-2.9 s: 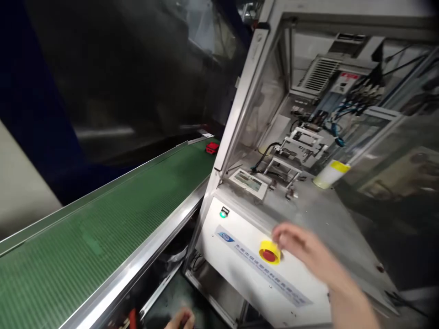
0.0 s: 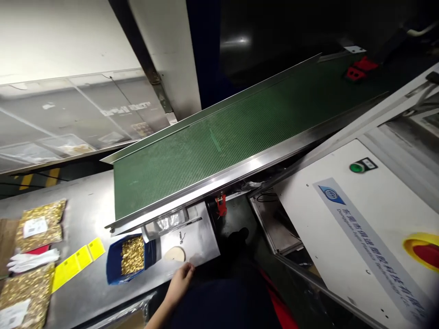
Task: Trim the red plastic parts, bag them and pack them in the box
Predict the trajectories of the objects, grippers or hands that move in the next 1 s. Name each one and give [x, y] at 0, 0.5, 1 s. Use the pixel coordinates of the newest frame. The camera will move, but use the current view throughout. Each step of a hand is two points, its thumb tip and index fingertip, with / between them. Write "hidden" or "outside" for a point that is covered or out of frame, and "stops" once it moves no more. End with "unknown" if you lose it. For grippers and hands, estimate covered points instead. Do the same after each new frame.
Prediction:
left hand: [195, 262]/[193, 273] [141, 254]/[136, 254] [142, 256]/[138, 256]

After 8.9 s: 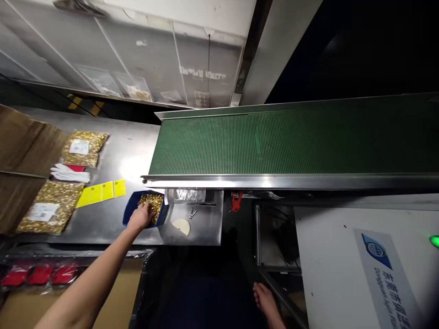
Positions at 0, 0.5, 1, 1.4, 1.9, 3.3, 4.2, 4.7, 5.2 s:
small brass insert: hidden hidden hidden hidden [153, 214] [254, 293] [252, 315] [250, 309] outside
left hand: [156, 212]/[152, 208] [154, 208]/[149, 208] [154, 207]/[148, 208] [156, 207]/[150, 209] [160, 210]/[158, 215] [239, 289]/[241, 293] [255, 311]/[251, 324] [255, 301]/[251, 328] outside
right hand: [251, 280]/[254, 292] [255, 299]/[261, 313] [260, 300]/[266, 313] [259, 302]/[265, 314] [253, 286]/[259, 301] [255, 292]/[249, 285] [259, 320]/[253, 320] [256, 312]/[249, 312] outside

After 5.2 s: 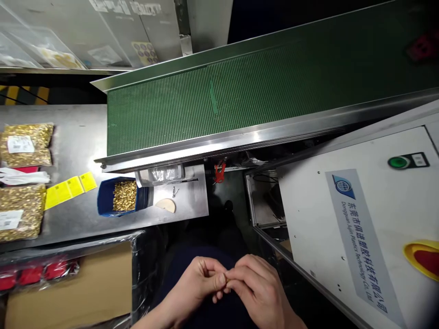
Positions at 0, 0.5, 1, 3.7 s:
small brass insert: [227, 277] [206, 275] [192, 271] hidden
left hand: [231, 276]/[230, 287] [208, 275]/[211, 282] [192, 272]/[196, 278] unknown
right hand: [231, 277]/[228, 281] [212, 273]/[207, 278] [195, 271]/[191, 275] outside

